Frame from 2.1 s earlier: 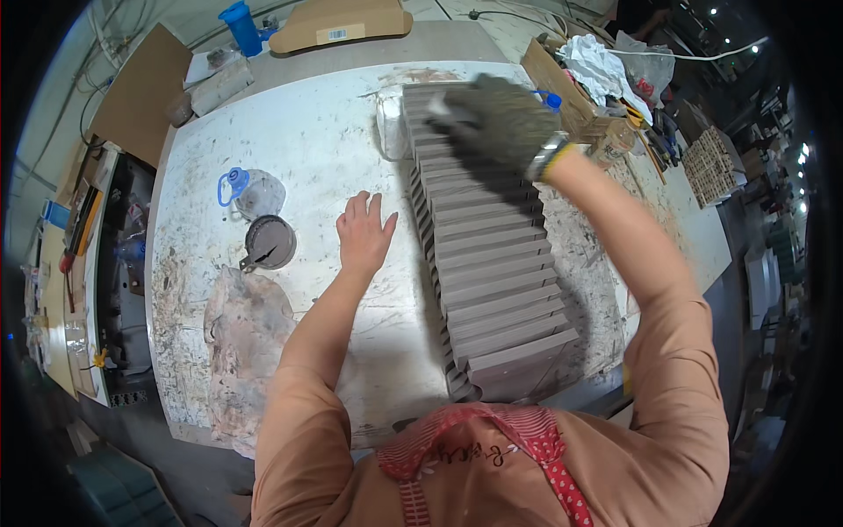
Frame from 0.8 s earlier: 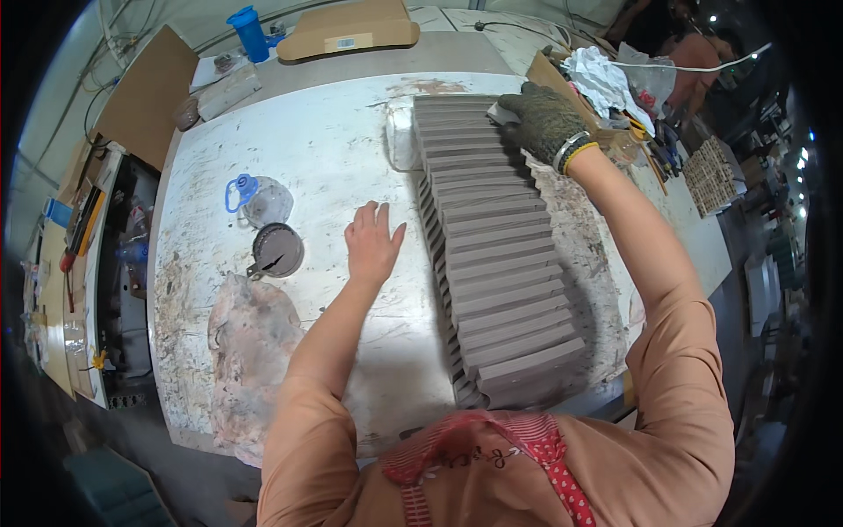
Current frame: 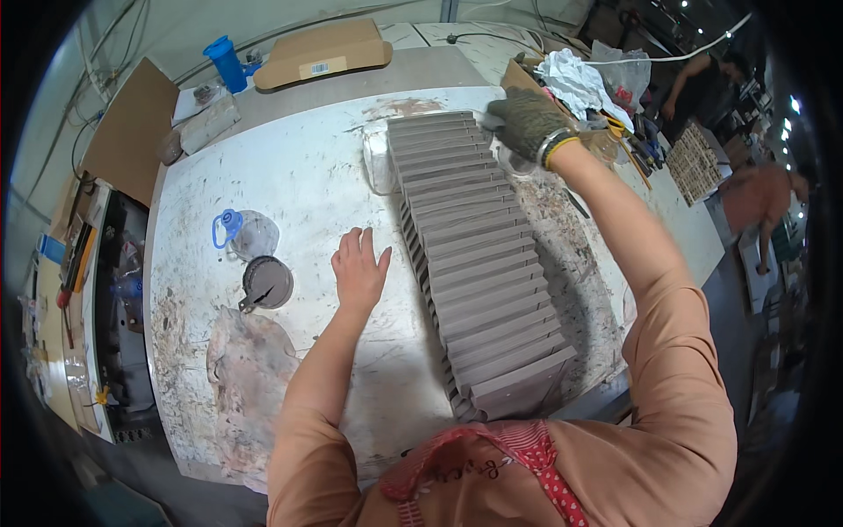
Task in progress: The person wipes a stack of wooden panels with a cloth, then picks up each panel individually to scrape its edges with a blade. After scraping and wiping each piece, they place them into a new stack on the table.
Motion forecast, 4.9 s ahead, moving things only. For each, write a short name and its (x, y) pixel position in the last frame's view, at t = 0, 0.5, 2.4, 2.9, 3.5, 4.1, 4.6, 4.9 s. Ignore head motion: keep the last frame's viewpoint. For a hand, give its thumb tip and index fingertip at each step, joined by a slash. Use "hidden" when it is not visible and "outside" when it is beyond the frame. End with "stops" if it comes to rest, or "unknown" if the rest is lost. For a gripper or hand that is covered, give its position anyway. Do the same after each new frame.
small gray sanding sponge: (491, 121) (444, 107) (469, 134) (484, 129) (463, 136) (454, 156) (461, 147) (450, 143)
right hand: (485, 121)/(498, 117) (440, 110)/(447, 100) (491, 144)/(482, 129) (500, 140)/(490, 124) (476, 143)/(479, 126) (464, 174)/(461, 154) (467, 157)/(475, 145) (451, 150)/(456, 134)

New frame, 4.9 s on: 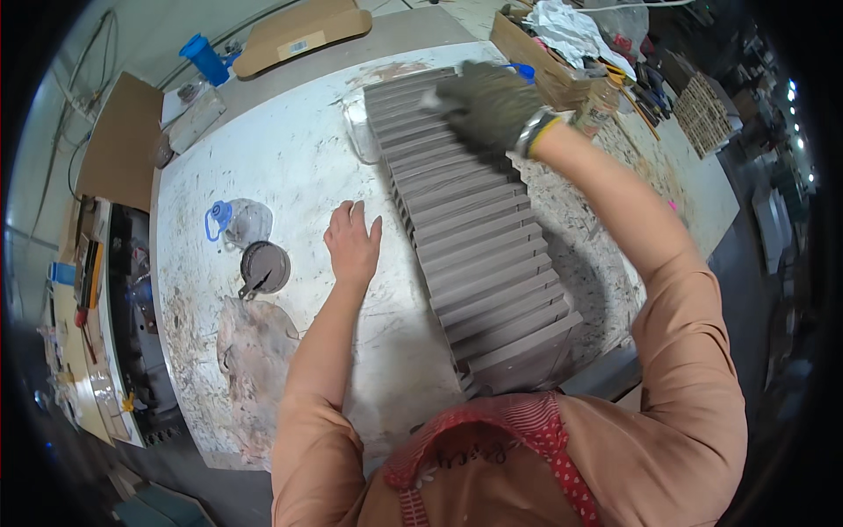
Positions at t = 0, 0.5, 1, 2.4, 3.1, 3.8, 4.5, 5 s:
small gray sanding sponge: (436, 100) (429, 74) (416, 103) (514, 123) (555, 158) (528, 271) (540, 268) (594, 247)
right hand: (437, 108)/(442, 91) (418, 83)/(424, 65) (439, 105)/(442, 85) (524, 153)/(523, 128) (557, 170)/(559, 137) (556, 284)/(547, 249) (567, 276)/(560, 258) (593, 260)/(588, 239)

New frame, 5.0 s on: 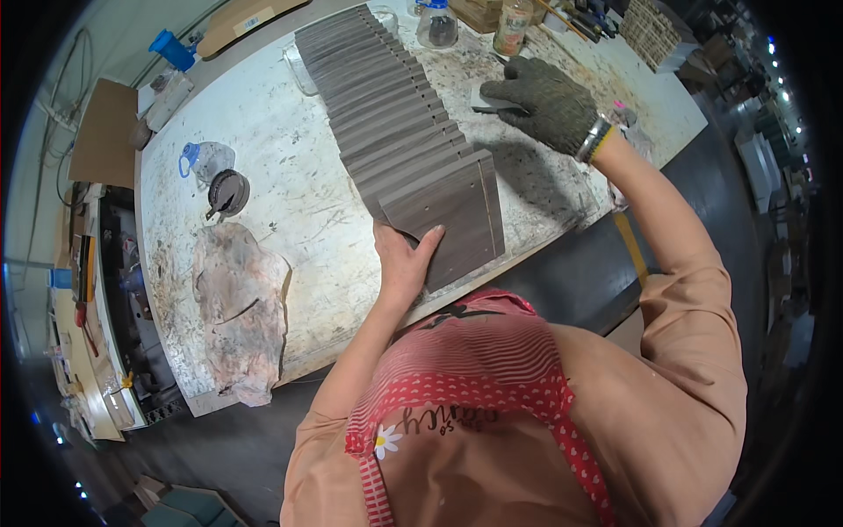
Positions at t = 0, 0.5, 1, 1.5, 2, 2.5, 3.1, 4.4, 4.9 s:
small gray sanding sponge: (490, 99) (425, 147) (491, 120) (445, 154) (503, 138) (372, 200) (259, 245) (235, 283) (226, 286)
left hand: (438, 227)/(395, 199) (441, 227)/(395, 203) (438, 228)/(391, 200) (439, 227)/(396, 201) (430, 229)/(405, 205) (432, 234)/(416, 208) (429, 231)/(415, 205) (421, 236)/(396, 210) (447, 221)/(433, 195)
right hand: (494, 112)/(481, 92) (459, 144)/(439, 125) (497, 136)/(482, 115) (476, 157)/(458, 134) (522, 136)/(507, 128) (412, 204)/(398, 171) (281, 237)/(276, 218) (493, 171)/(476, 144) (242, 288)/(232, 257)

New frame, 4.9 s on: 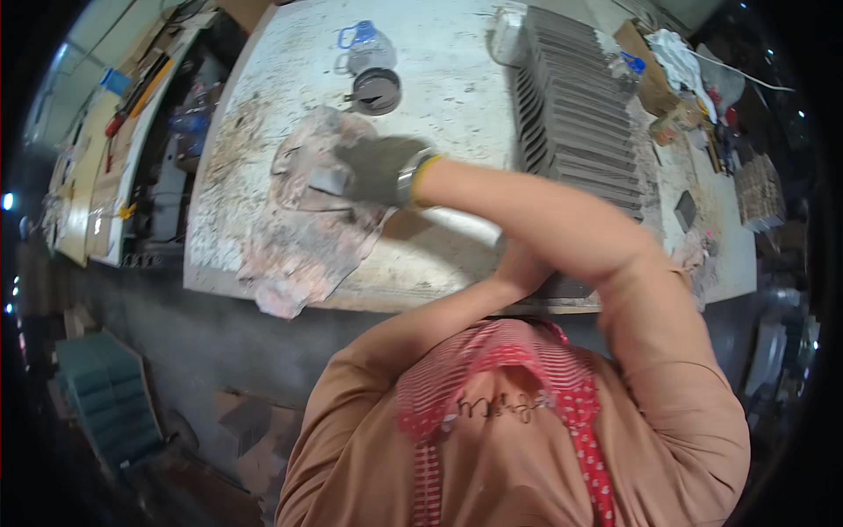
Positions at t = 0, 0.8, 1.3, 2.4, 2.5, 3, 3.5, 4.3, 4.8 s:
small gray sanding sponge: (329, 180) (657, 125) (616, 123) (658, 155) (662, 166) (653, 178) (636, 164) (642, 114) (330, 169)
left hand: (568, 243)/(564, 215) (552, 258)/(528, 204) (545, 261)/(536, 219) (543, 261)/(536, 214) (544, 259)/(538, 213) (545, 260)/(535, 217) (527, 277)/(525, 225) (537, 278)/(525, 243) (551, 268)/(529, 213)
right hand: (344, 193)/(344, 156) (652, 143)/(651, 114) (632, 144)/(620, 120) (662, 165)/(667, 145) (665, 171)/(669, 155) (653, 194)/(655, 172) (639, 174)/(641, 159) (649, 120)/(645, 109) (351, 174)/(343, 150)

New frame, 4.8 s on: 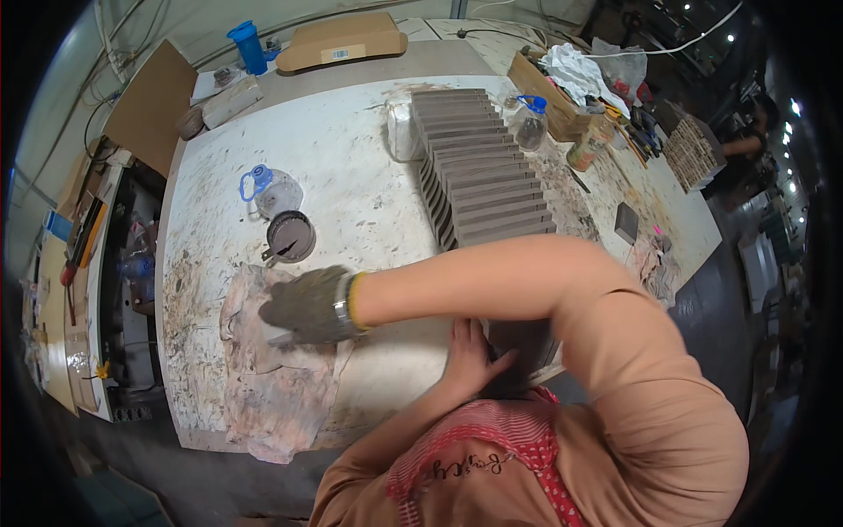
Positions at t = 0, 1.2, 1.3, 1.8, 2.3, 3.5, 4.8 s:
small gray sanding sponge: (278, 332) (283, 350) stops
crumpled stained white cloth: (655, 265) (655, 265) (657, 274) (731, 306) (479, 327) (575, 239) (533, 232)
left hand: (513, 350)/(477, 307) (495, 331)/(455, 303) (495, 330)/(462, 304) (497, 325)/(463, 297) (499, 337)/(499, 309) (504, 322)/(446, 266) (497, 324)/(463, 282)
right hand: (298, 335)/(284, 310) (640, 263)/(654, 248) (645, 263)/(654, 253) (675, 282)/(673, 266) (492, 331)/(485, 313) (550, 252)/(553, 211) (456, 266)/(453, 246)

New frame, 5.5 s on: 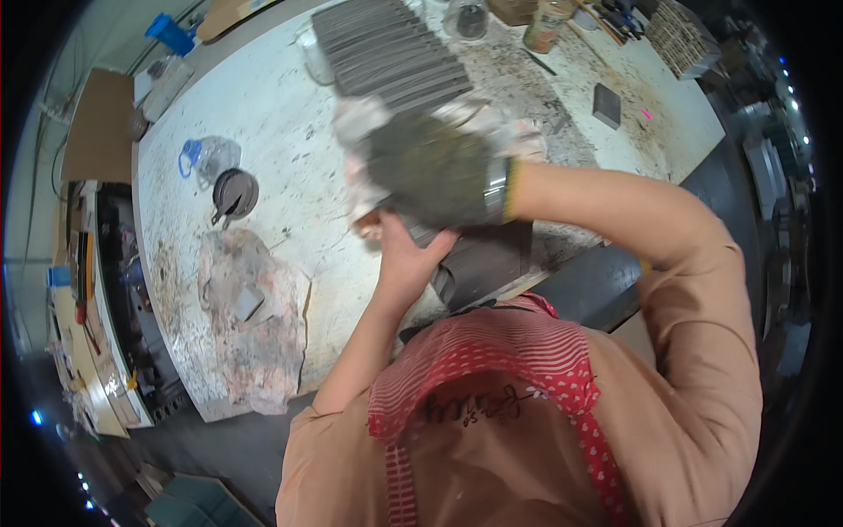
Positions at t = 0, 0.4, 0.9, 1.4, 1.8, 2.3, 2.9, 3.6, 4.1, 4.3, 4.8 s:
crumpled stained white cloth: (421, 138) (406, 93) (319, 195) (526, 92) (288, 201) (252, 38) (340, 54) (403, 46) (371, 32) (357, 51) (363, 32)
left hand: (456, 229)/(433, 199) (460, 222)/(383, 173) (456, 224)/(381, 173) (456, 225)/(378, 174) (383, 220)/(356, 194) (239, 16)/(245, 10) (350, 32)/(339, 20) (403, 58)/(390, 28) (363, 26)/(345, 27) (351, 51)/(337, 45) (365, 38)/(346, 30)
right hand: (392, 194)/(389, 168) (429, 75)/(414, 49) (343, 142)/(328, 115) (436, 89)/(422, 84) (266, 147)/(270, 138) (507, 52)/(502, 38) (437, 89)/(428, 65) (439, 87)/(431, 75) (421, 63)/(429, 46) (416, 61)/(418, 38) (419, 55)/(431, 32)

